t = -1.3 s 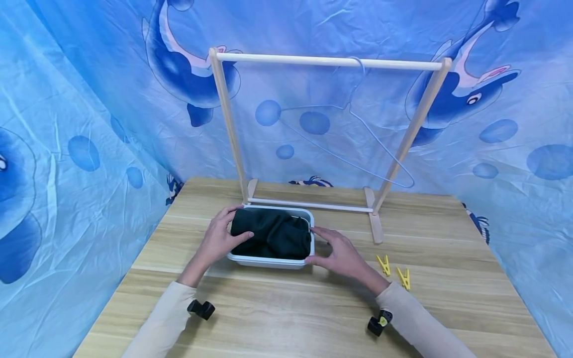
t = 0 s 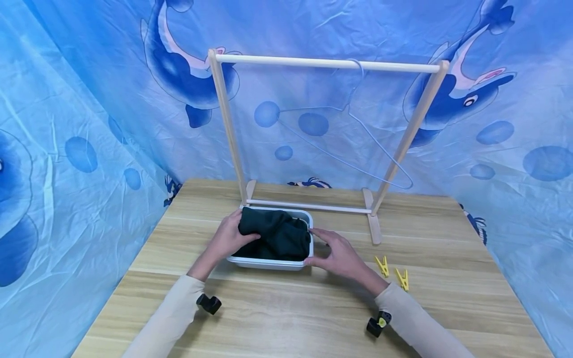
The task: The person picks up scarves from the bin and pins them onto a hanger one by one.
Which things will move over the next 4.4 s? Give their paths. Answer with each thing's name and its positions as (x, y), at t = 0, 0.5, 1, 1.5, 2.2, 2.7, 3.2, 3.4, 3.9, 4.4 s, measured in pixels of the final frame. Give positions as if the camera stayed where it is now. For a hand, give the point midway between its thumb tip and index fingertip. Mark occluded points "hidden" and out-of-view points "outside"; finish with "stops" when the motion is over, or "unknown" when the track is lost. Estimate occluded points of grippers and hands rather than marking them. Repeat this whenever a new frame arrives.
dark green scarf: (272, 235) (270, 232) (268, 230) (266, 229) (263, 224) (258, 219) (255, 215) stops
left hand: (253, 226) (246, 219) (242, 213) (238, 210) (231, 195) (230, 187) (225, 179) (224, 178) (223, 175) (223, 172)

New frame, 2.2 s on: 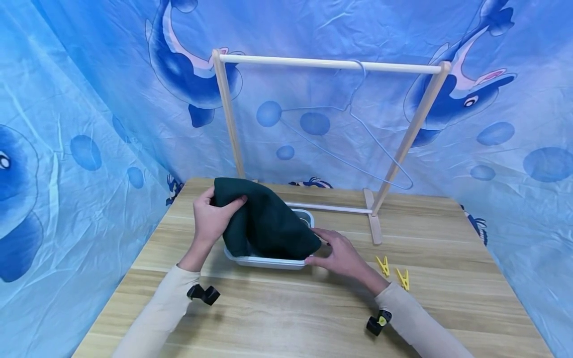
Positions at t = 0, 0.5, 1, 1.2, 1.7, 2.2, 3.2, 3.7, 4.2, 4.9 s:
dark green scarf: (265, 222) (260, 217) (257, 213) (257, 212) (258, 209) (258, 208) (266, 208) (270, 205) (271, 196) (274, 189)
light blue wire hanger: (347, 127) (347, 127) (347, 127) (347, 127) (347, 127) (347, 127) (347, 127) (347, 128) (351, 116) (344, 121)
left hand: (233, 193) (232, 185) (228, 177) (227, 176) (226, 173) (226, 169) (237, 170) (241, 166) (241, 153) (244, 144)
right hand: (303, 246) (304, 244) (311, 234) (314, 228) (334, 188) (367, 145) (376, 143) (382, 139) (388, 128) (387, 135)

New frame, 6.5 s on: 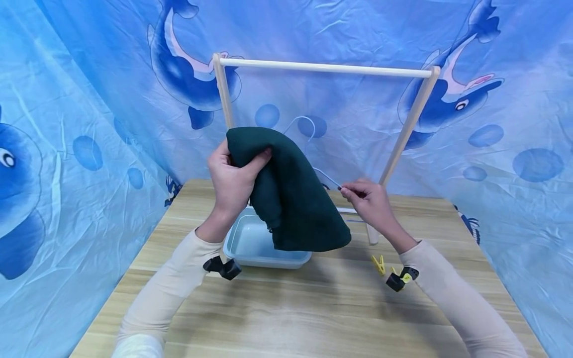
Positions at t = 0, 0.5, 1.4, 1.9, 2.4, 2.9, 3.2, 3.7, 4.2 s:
dark green scarf: (290, 193) (293, 193) (298, 194) (299, 202) (291, 203) (287, 199) (286, 199) (287, 201) (283, 204)
light blue wire hanger: (300, 181) (295, 188) (292, 189) (294, 187) (296, 181) stops
left hand: (258, 145) (264, 147) (270, 148) (275, 165) (268, 166) (260, 162) (258, 168) (260, 170) (267, 166)

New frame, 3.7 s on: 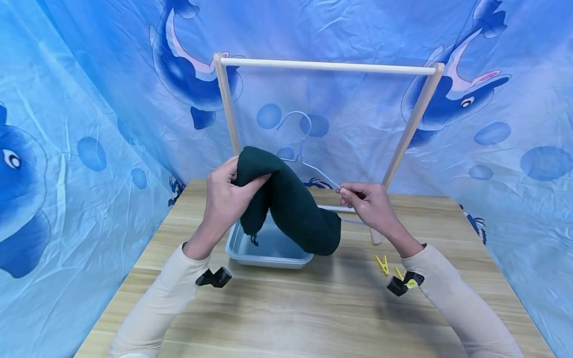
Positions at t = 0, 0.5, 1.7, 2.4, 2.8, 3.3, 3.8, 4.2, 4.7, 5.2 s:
dark green scarf: (286, 201) (283, 204) (279, 205) (276, 212) (272, 216) (270, 212) (270, 216) (272, 218) (273, 221) (279, 222)
light blue wire hanger: (297, 178) (294, 178) (295, 178) (295, 174) (293, 173) (292, 170) (288, 173) (289, 174) (289, 175) (287, 168)
left hand: (260, 169) (266, 166) (259, 152) (249, 164) (240, 167) (243, 168) (241, 175) (237, 175) (228, 178) (234, 182)
right hand: (334, 191) (329, 190) (328, 192) (331, 191) (330, 190) (329, 189) (329, 190) (331, 188) (332, 187) (336, 179)

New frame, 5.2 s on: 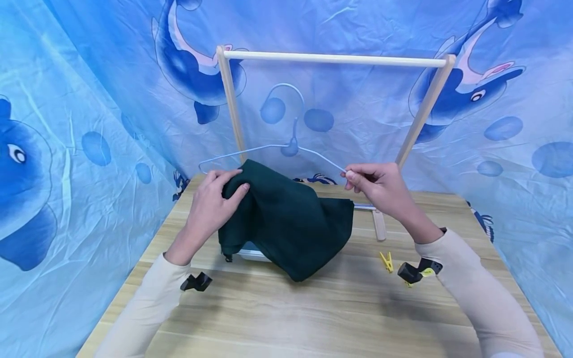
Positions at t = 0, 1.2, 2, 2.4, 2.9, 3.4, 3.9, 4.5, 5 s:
light blue wire hanger: (292, 164) (290, 164) (284, 165) (278, 170) (278, 167) (276, 166) (274, 167) (276, 162) (278, 164)
left hand: (238, 178) (295, 204) (305, 203) (301, 183) (309, 191) (321, 207) (321, 197) (319, 205) (315, 203)
right hand: (342, 175) (340, 176) (334, 179) (330, 182) (333, 177) stops

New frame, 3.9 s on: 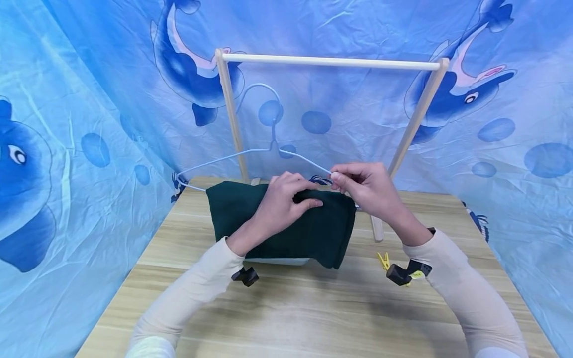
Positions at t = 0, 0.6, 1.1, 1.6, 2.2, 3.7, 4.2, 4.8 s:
dark green scarf: (283, 224) (282, 218) (286, 227) (293, 224) (296, 223) (295, 225) (296, 225) (290, 226)
light blue wire hanger: (271, 168) (273, 163) (275, 165) (284, 164) (287, 164) (288, 166) (287, 168) (285, 171)
left hand: (318, 198) (316, 206) (312, 203) (254, 193) (241, 193) (241, 187) (244, 190) (246, 187)
right hand: (327, 177) (327, 173) (329, 174) (335, 173) (339, 172) (340, 176) (338, 176) (334, 180)

